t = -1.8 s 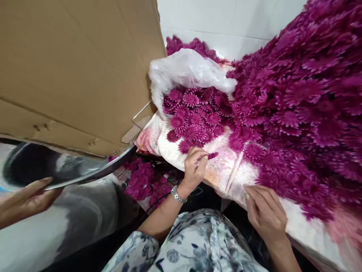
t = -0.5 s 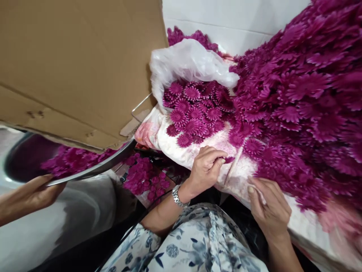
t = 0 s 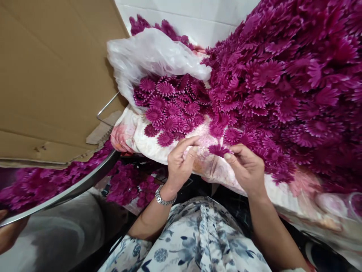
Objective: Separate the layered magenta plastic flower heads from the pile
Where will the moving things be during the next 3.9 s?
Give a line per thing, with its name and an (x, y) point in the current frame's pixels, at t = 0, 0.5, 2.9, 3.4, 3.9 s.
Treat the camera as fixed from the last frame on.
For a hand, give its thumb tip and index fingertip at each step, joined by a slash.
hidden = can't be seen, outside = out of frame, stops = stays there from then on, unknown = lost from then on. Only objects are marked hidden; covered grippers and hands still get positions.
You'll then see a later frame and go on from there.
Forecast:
left hand: (197, 148)/(200, 138) (209, 150)/(212, 146) unknown
right hand: (225, 154)/(225, 154) (229, 157)/(228, 154) (233, 161)/(233, 122) (241, 164)/(242, 128) (255, 167)/(256, 130)

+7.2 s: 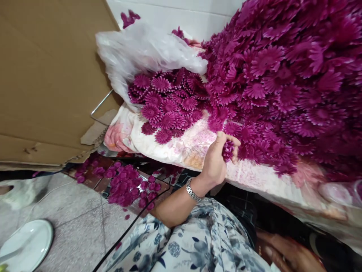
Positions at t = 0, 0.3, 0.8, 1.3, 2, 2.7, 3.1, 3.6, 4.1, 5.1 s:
stack of layered magenta flower heads: (228, 150) (239, 148) (237, 146) (225, 143) (234, 147) (219, 147) (214, 148) (216, 142) (203, 140) (175, 119)
left hand: (221, 130)/(238, 146) (225, 135)/(243, 134) (249, 148)/(249, 141) (238, 141)/(230, 136) (247, 143)/(238, 141) (227, 142)/(223, 144) (224, 141)/(218, 139) (226, 136)/(218, 135) (210, 133)/(204, 133) (179, 111)/(174, 111)
right hand: (263, 240)/(256, 230) (242, 165)/(245, 153) (243, 153)/(238, 152) outside outside (181, 107)/(181, 101) (194, 114)/(189, 114) (233, 145)/(232, 134) (226, 128)/(227, 126) (249, 131)/(257, 120)

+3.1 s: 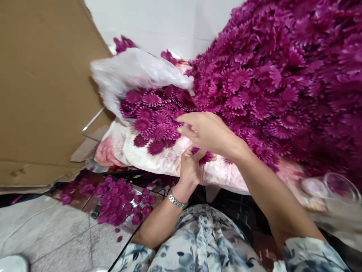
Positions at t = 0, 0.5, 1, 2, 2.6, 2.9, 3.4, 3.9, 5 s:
stack of layered magenta flower heads: (202, 156) (204, 150) (192, 149) (164, 132) (222, 162) (226, 166) (227, 167) (229, 168) (221, 162)
left hand: (210, 149)/(205, 148) (211, 144)/(205, 144) (198, 143)/(192, 142) (168, 125)/(164, 125) (230, 161)/(226, 160) (229, 165)/(228, 157) (235, 173)/(233, 157) (230, 167)/(230, 157) (221, 160)/(222, 151)
right hand: (180, 127)/(177, 127) (220, 152)/(218, 142) (213, 136)/(214, 134) (233, 137)/(240, 127) (225, 171)/(223, 166) (235, 173)/(233, 167) (231, 168)/(228, 168) (239, 166)/(234, 165) (257, 141)/(259, 135)

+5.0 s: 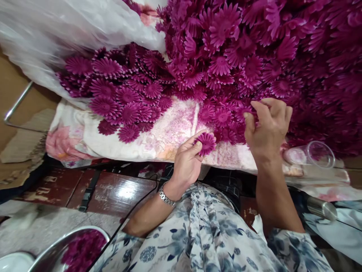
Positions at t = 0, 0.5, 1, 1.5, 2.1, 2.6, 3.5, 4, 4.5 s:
left hand: (205, 140)/(206, 131) (207, 143)/(208, 134) (208, 141)/(210, 132) (200, 142)/(202, 136) (201, 141)/(203, 133) (205, 144)/(209, 136) (199, 138)/(203, 131) (207, 145)/(209, 134) (198, 143)/(200, 134)
right hand: (246, 115)/(248, 108) (220, 135)/(216, 138) (204, 145)/(207, 146) (248, 113)/(248, 108) (242, 119)/(240, 118) (205, 145)/(205, 151) (254, 117)/(248, 109) (206, 142)/(206, 146) (251, 109)/(251, 108)

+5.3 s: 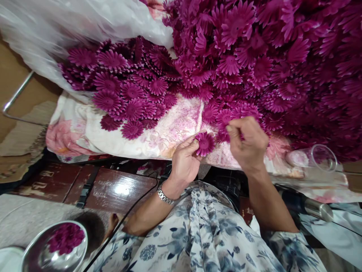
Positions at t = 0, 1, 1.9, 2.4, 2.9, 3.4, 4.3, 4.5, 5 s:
left hand: (202, 140)/(205, 133) (201, 140)/(205, 135) (208, 144)/(210, 136) (207, 142)/(210, 136) (212, 143)/(211, 134) (212, 145)/(209, 138) (210, 148)/(208, 136) (212, 150)/(209, 134) (203, 146)/(201, 136)
right hand: (232, 126)/(228, 130) (246, 120)/(243, 120) (218, 137)/(216, 140) (210, 143)/(210, 141) (214, 139)/(211, 142) (214, 140)/(210, 142) (215, 142)/(212, 144) (211, 144)/(209, 145) (257, 112)/(255, 116)

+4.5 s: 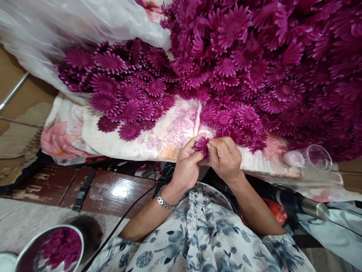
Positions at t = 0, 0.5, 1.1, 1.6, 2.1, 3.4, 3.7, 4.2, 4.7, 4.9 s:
single magenta flower layer: hidden hidden hidden hidden hidden hidden hidden (221, 137) (243, 115) (241, 119)
left hand: (209, 152)/(207, 135) (201, 147)/(198, 137) (210, 147)/(207, 138) (213, 154)/(213, 139) (211, 150)/(210, 139) (205, 144)/(207, 138) (211, 148)/(212, 142) (199, 143)/(201, 135) (199, 143)/(201, 134) (203, 145)/(201, 136)
right hand: (208, 145)/(207, 146) (254, 113)/(252, 117) (216, 146)/(212, 145) (211, 147)/(208, 150) (230, 136)/(226, 140) (223, 137)/(223, 130) (209, 146)/(208, 150) (226, 141)/(221, 140) (251, 115)/(249, 111) (265, 116)/(266, 102)

